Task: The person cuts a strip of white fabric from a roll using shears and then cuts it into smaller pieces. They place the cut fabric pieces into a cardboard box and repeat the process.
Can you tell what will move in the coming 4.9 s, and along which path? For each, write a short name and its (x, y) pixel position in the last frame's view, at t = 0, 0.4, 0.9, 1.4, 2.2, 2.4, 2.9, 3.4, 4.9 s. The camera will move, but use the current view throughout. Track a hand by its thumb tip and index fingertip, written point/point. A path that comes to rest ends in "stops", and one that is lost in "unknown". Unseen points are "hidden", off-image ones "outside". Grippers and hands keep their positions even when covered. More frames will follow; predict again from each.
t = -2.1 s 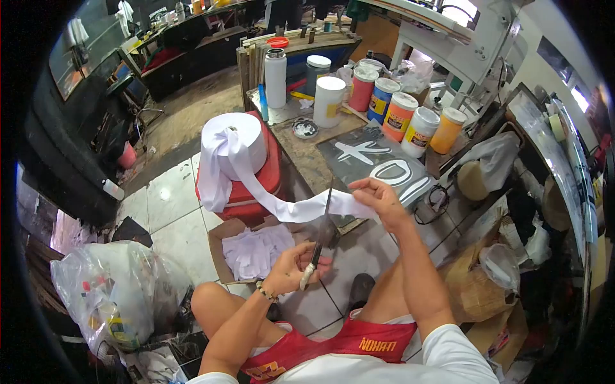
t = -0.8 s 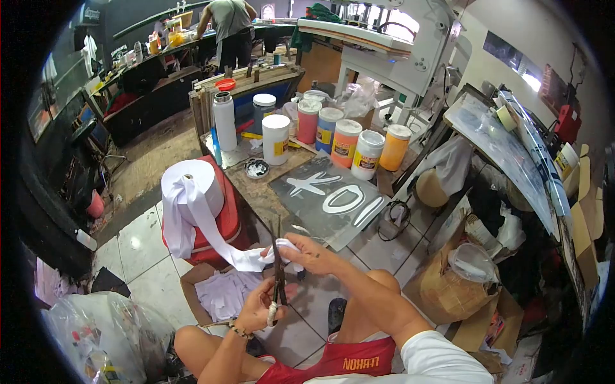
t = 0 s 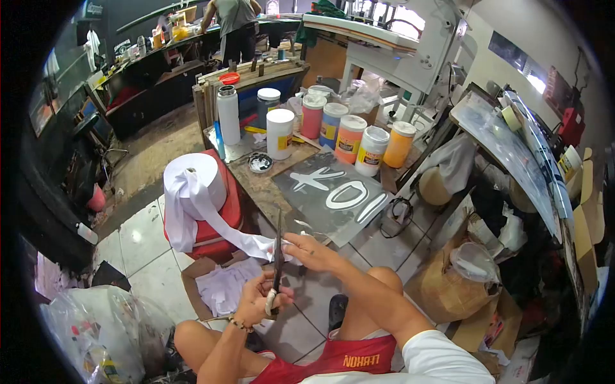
large metal shears: (278, 264) (249, 255) (209, 239) (237, 256) (287, 271) (289, 269) (289, 270) (289, 272) (268, 256)
long white fabric strip: (240, 240) (224, 249) (242, 247) (253, 233) (257, 233) (260, 230) (256, 235) (253, 238) (243, 229)
left hand: (286, 297)/(281, 272) (270, 277)/(252, 256) (218, 264)/(206, 247) (251, 283)/(243, 253) (294, 302)/(293, 270) (293, 303)/(295, 277) (292, 310)/(295, 272) (289, 314)/(293, 270) (285, 288)/(274, 261)
right hand: (282, 247)/(274, 247) (263, 260)/(254, 263) (277, 245)/(280, 217) (307, 214)/(307, 209) (320, 240)/(315, 208) (321, 238)/(312, 217) (302, 247)/(299, 243) (295, 249)/(284, 240) (289, 254)/(282, 250)

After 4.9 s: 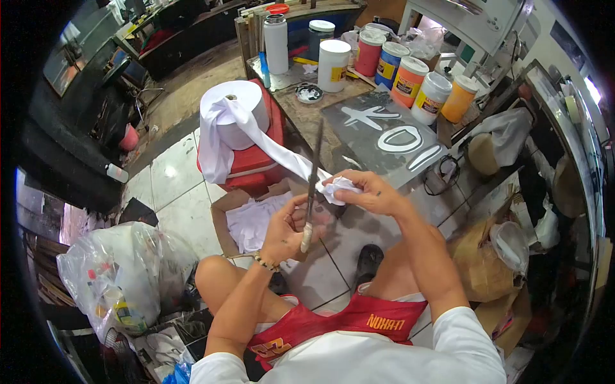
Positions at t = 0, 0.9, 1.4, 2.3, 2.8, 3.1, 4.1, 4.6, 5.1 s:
large metal shears: (311, 192) (249, 163) (270, 189) (321, 204) (331, 208) (332, 208) (329, 209) (326, 203) (294, 188)
long white fabric strip: (286, 158) (285, 168) (302, 158) (310, 153) (307, 156) (307, 156) (289, 167) (254, 201) (230, 195)
left hand: (326, 230)/(317, 198) (264, 198)/(251, 178) (285, 215)/(276, 184) (314, 223)/(323, 206) (323, 245)/(331, 218) (325, 257)/(336, 213) (331, 251)/(334, 206) (331, 246)/(333, 209) (314, 215)/(294, 187)
right hand: (337, 192)/(328, 186) (319, 185)/(322, 162) (350, 159)/(352, 146) (364, 176)/(361, 143) (356, 180)/(348, 175) (353, 176)/(341, 157) (341, 191)/(340, 192) (338, 193)/(330, 190) (310, 208)/(304, 204)

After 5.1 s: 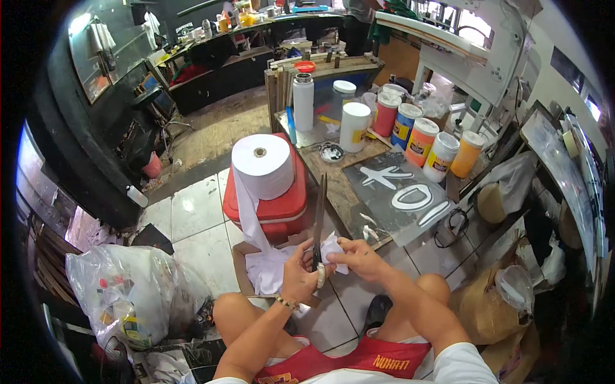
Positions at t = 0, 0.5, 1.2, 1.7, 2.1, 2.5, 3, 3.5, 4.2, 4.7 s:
large metal shears: (317, 240) (275, 227) (301, 244) (358, 272) (356, 268) (344, 254) (350, 261) stops
long white fabric strip: (259, 240) (317, 257) (332, 249) (315, 251) (317, 250) (311, 245) (310, 252) (307, 254) (308, 256) (302, 247)
left hand: (333, 264)/(317, 238) (265, 255)/(263, 235) (316, 264)/(304, 232) (353, 303)/(361, 280) (353, 295)/(361, 273) (346, 287)/(345, 262) (346, 296)/(348, 267) (347, 295)/(348, 262) (347, 298)/(349, 259) (349, 295)/(355, 262)
right hand: (330, 258)/(325, 254) (342, 244)/(347, 218) (361, 224)/(365, 220) (387, 202)/(391, 202) (378, 207)/(383, 208) (383, 212)/(389, 210) (359, 232)/(358, 227) (363, 228)/(369, 226) (358, 234)/(355, 237) (358, 229)/(348, 229)

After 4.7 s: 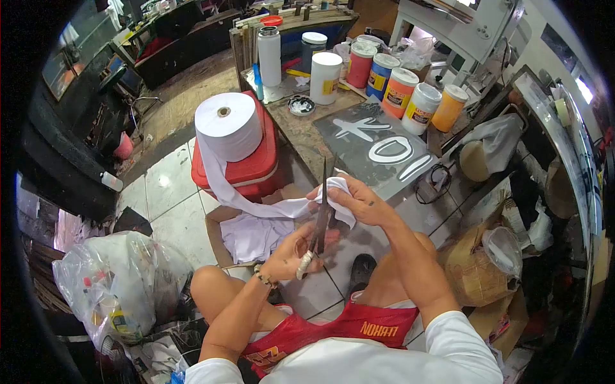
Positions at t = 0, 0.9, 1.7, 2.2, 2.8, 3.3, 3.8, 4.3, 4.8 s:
large metal shears: (320, 223) (318, 213) (223, 196) (322, 202) (393, 154) (382, 148) (383, 148) (381, 154) (358, 157)
long white fabric strip: (269, 209) (267, 220) (268, 216) (260, 218) (291, 191) (299, 179) (298, 178) (296, 188) (288, 202)
left hand: (326, 260)/(330, 223) (318, 252)/(320, 220) (222, 219)/(213, 203) (323, 248)/(313, 224) (255, 247)/(249, 215) (274, 241)/(272, 211) (273, 245)/(263, 215) (233, 226)/(230, 224) (268, 214)/(261, 203)
right hand: (331, 186)/(319, 186) (331, 195)/(321, 196) (315, 191)/(317, 165) (305, 202)/(307, 211) (383, 142)/(378, 155) (371, 136)/(368, 152) (373, 138)/(367, 153) (370, 142)/(366, 156) (343, 148)/(341, 167)

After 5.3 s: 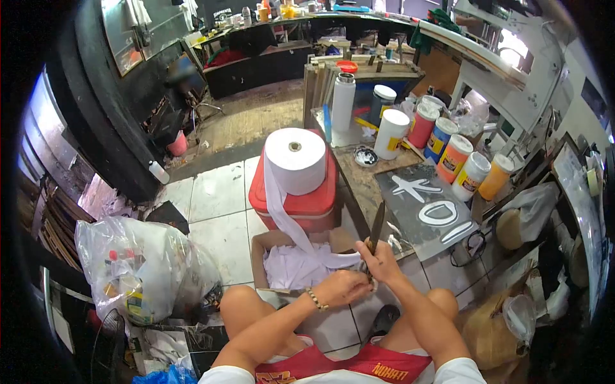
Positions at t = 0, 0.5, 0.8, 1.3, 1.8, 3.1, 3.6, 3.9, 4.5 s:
large metal shears: (372, 248) (379, 235) (376, 238) (376, 238) (375, 236) (375, 244) (378, 256) (380, 257) (373, 260)
long white fabric strip: (317, 253) (312, 250) (311, 253) (310, 253) (311, 251) (306, 231) (326, 242) stops
left hand: (369, 286)/(364, 283) (338, 348)/(380, 341) (131, 350)/outside (171, 343)/outside (194, 360)/outside (377, 282)/(367, 254) (369, 288)/(366, 256) (373, 291)/(366, 263) (371, 292)/(362, 263)
right hand: (359, 241)/(367, 253) (366, 229)/(371, 243) (362, 232)/(366, 246) (364, 231)/(369, 245) (364, 231)/(368, 244) (364, 237)/(369, 248) (405, 209)/(391, 219) (404, 212)/(391, 223) (406, 210)/(396, 214)

